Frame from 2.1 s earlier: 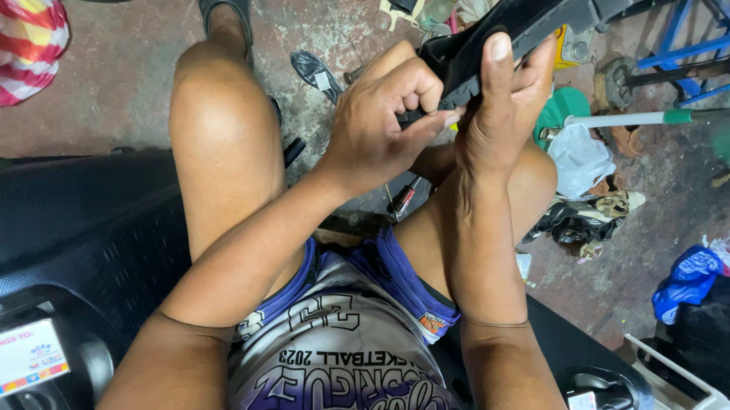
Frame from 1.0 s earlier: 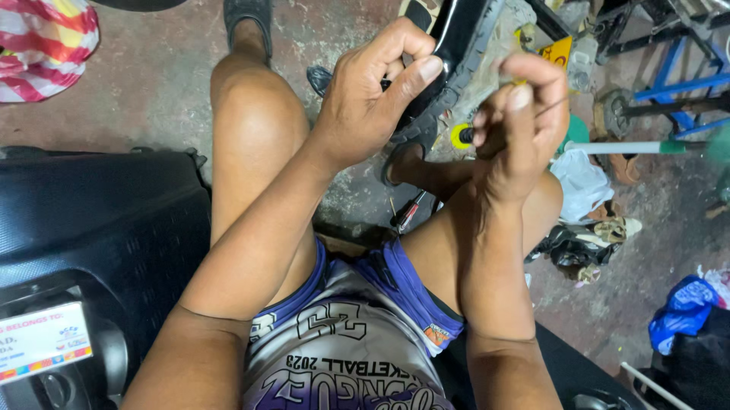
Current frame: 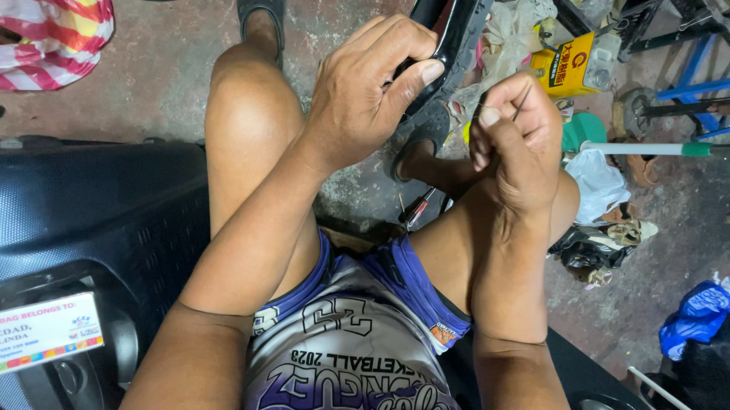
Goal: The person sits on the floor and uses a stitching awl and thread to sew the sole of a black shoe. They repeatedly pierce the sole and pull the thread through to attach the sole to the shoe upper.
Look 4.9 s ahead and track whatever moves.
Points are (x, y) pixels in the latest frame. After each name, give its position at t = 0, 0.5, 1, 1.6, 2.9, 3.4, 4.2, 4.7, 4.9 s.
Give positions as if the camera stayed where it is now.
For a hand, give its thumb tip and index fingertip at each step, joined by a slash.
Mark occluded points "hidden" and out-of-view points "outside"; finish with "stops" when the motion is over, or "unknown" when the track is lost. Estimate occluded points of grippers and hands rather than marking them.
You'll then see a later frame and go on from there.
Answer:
black shoe with grey sole: (447, 40) (473, 54) (471, 54) (454, 48) (466, 57) (463, 57) (526, 75) (481, 94) (465, 92)
wooden-handled stitching awl: (490, 139) (496, 134) (531, 131) (502, 127) (510, 159) (530, 128) (553, 199) (543, 215) (526, 204)
left hand: (437, 68)/(422, 65) (457, 90)/(443, 75) (455, 89)/(438, 78) (441, 72)/(430, 65) (442, 86)/(431, 74) (452, 92)/(441, 73) (507, 118)/(493, 108) (477, 174)/(469, 163) (462, 162)/(463, 153)
right hand: (491, 106)/(495, 114) (516, 88)/(521, 97) (559, 79)/(553, 76) (454, 104)/(466, 96) (517, 117)/(516, 134) (571, 91)/(545, 79) (542, 189)/(550, 165) (527, 198)/(529, 180) (517, 193)/(515, 171)

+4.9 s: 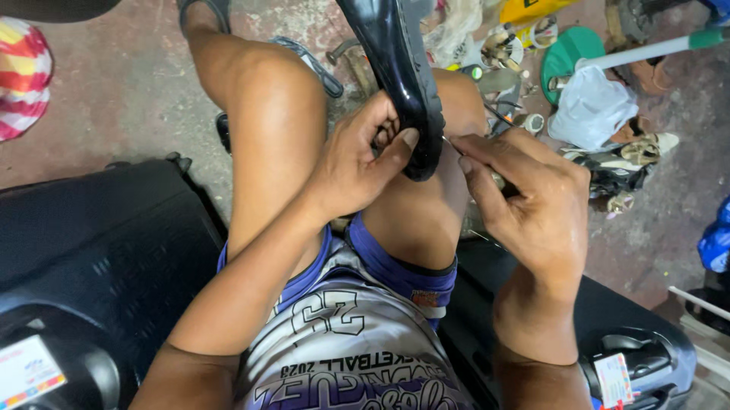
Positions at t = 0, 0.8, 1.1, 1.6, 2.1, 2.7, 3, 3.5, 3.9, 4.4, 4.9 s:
black shoe with grey sole: (396, 57) (283, 80) (290, 78) (300, 79) (312, 75) (321, 78) (322, 81) (330, 86) stops
wooden-handled stitching awl: (485, 171) (422, 156) (402, 140) (393, 141) (428, 122) (425, 147) (415, 149) (429, 141) (431, 140) (420, 142) (422, 145)
left hand: (412, 136)/(412, 126) (361, 145)/(346, 146) (362, 139)/(346, 143) (359, 142)/(345, 144) (352, 134)/(338, 142) (352, 130)/(342, 140) (355, 129)/(342, 137) stops
right hand: (475, 159)/(465, 135) (407, 152)/(396, 136) (400, 136)/(395, 132) (396, 144)/(391, 130) (401, 126)/(397, 118) (407, 143)/(401, 129) (409, 140)/(400, 130) (412, 141)/(401, 125) (415, 139)/(401, 128) (414, 139)/(405, 132) (417, 136)/(406, 131)

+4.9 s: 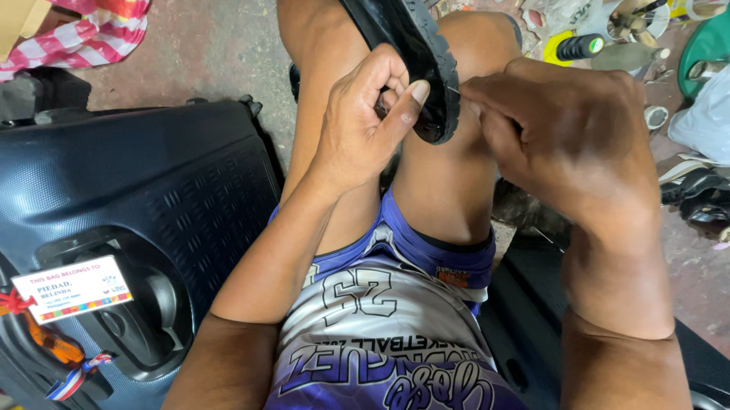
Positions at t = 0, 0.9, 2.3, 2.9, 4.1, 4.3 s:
black shoe with grey sole: (401, 36) (406, 34) (412, 35) (408, 33) (390, 40) (375, 42)
wooden-handled stitching awl: (490, 109) (483, 109) (499, 106) (480, 119) (485, 152) (543, 126)
left hand: (423, 87)/(401, 97) (421, 80)/(402, 88) (423, 84)/(404, 92) (425, 82)/(405, 92) (406, 88)/(395, 99) (392, 87)/(391, 94)
right hand: (486, 98)/(475, 91) (422, 125)/(475, 108) (474, 101)/(481, 100) (424, 119)/(466, 114) (444, 161)/(473, 146) (510, 111)/(506, 100)

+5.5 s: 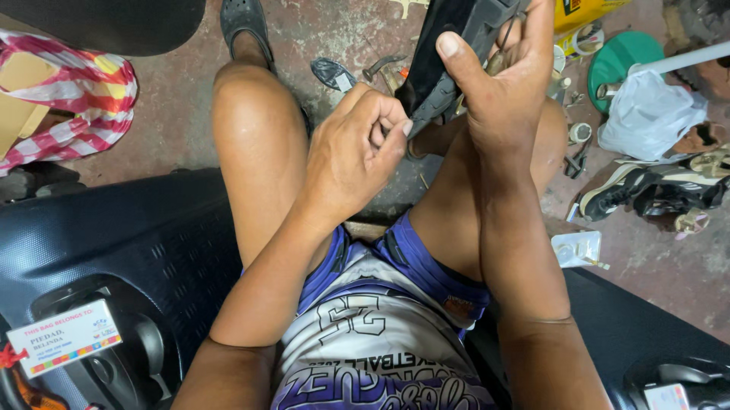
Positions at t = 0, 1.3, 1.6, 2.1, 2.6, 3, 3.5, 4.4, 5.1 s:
black shoe with grey sole: (456, 46) (430, 48) (427, 52) (410, 62) (411, 61) (418, 46) (348, 55) (342, 82) (354, 85)
wooden-handled stitching awl: (500, 55) (491, 43) (484, 49) (467, 56) (477, 39) (453, 93) (423, 160) (410, 155) (409, 154)
left hand: (406, 128)/(397, 121) (391, 117)/(380, 95) (385, 122)/(384, 117) (396, 137)/(376, 133) (384, 132)/(372, 125) (384, 120)/(376, 114) (333, 138)/(329, 138) (328, 144)/(321, 136) (341, 145)/(334, 140)
right hand: (442, 41)/outside (436, 31)/outside (430, 35)/outside (407, 30)/(457, 7) (432, 29)/(452, 20) (470, 8)/outside (370, 140)/(380, 116) (364, 147)/(372, 113) (382, 142)/(381, 139)

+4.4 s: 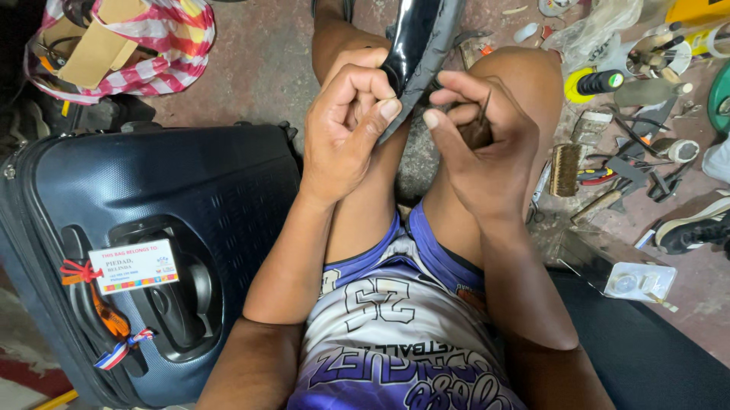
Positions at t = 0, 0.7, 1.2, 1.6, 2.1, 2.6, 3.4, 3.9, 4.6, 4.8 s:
black shoe with grey sole: (422, 40) (434, 45) (455, 49) (455, 44) (462, 51) (460, 52) (455, 53) (445, 64) (445, 63) (450, 60)
wooden-handled stitching awl: (478, 129) (476, 129) (483, 133) (552, 127) (526, 135) (513, 137) (499, 139) (529, 143) (499, 183) (530, 156)
piece of black thread: hidden hidden hidden (469, 108) (480, 98) (477, 111) (473, 125) (484, 124) (463, 171) (486, 125)
left hand: (394, 105)/(389, 97) (407, 109)/(401, 101) (426, 115)/(426, 103) (440, 114)/(436, 107) (435, 120)/(435, 114) (436, 120)/(433, 112) (443, 126)/(439, 121) (427, 114)/(420, 84) (438, 92)/(429, 82) (443, 93)/(440, 88)
right hand: (430, 114)/(446, 78) (449, 112)/(450, 108) (484, 92)/(483, 100) (575, 74)/(573, 72) (500, 112)/(501, 104) (465, 129)/(487, 104) (495, 92)/(499, 105) (538, 100)/(533, 111) (497, 145)/(495, 156) (538, 110)/(533, 124)

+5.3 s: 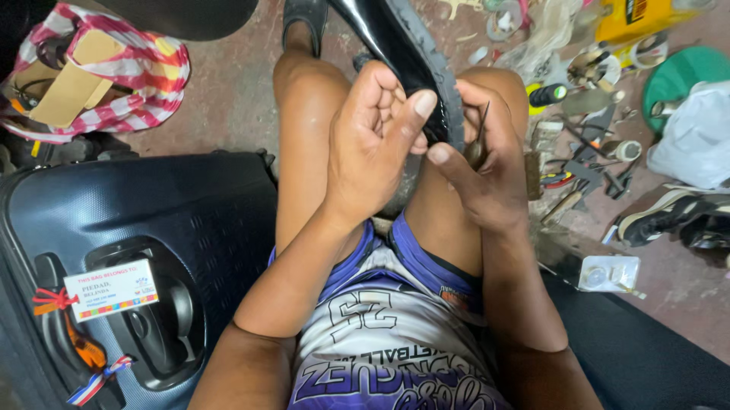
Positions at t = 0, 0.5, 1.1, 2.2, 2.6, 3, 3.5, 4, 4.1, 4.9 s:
black shoe with grey sole: (399, 46) (339, 81) (285, 116) (311, 112) (302, 115) (303, 116) (308, 117) (320, 117) stops
wooden-handled stitching awl: (477, 146) (483, 159) (447, 174) (446, 154) (457, 166) (428, 176) (426, 170) (432, 163) stops
piece of black thread: (482, 122) (519, 101) stops
left hand: (426, 101)/(420, 100) (422, 135)/(416, 132) (364, 140)/(370, 141) (386, 144)/(386, 142) (375, 144)/(380, 151) (374, 138)/(385, 145) (376, 135)/(384, 140) (367, 129)/(380, 132) (368, 128)/(382, 132) (378, 131)/(392, 139)
right hand: (435, 145)/(446, 96) (463, 148)/(442, 122) (425, 168)/(436, 151) (408, 143)/(410, 131) (430, 151)/(440, 136) (410, 165)/(415, 148) (408, 159)/(418, 151) (414, 156)/(425, 148) (412, 155)/(422, 147) (421, 155)/(426, 145)

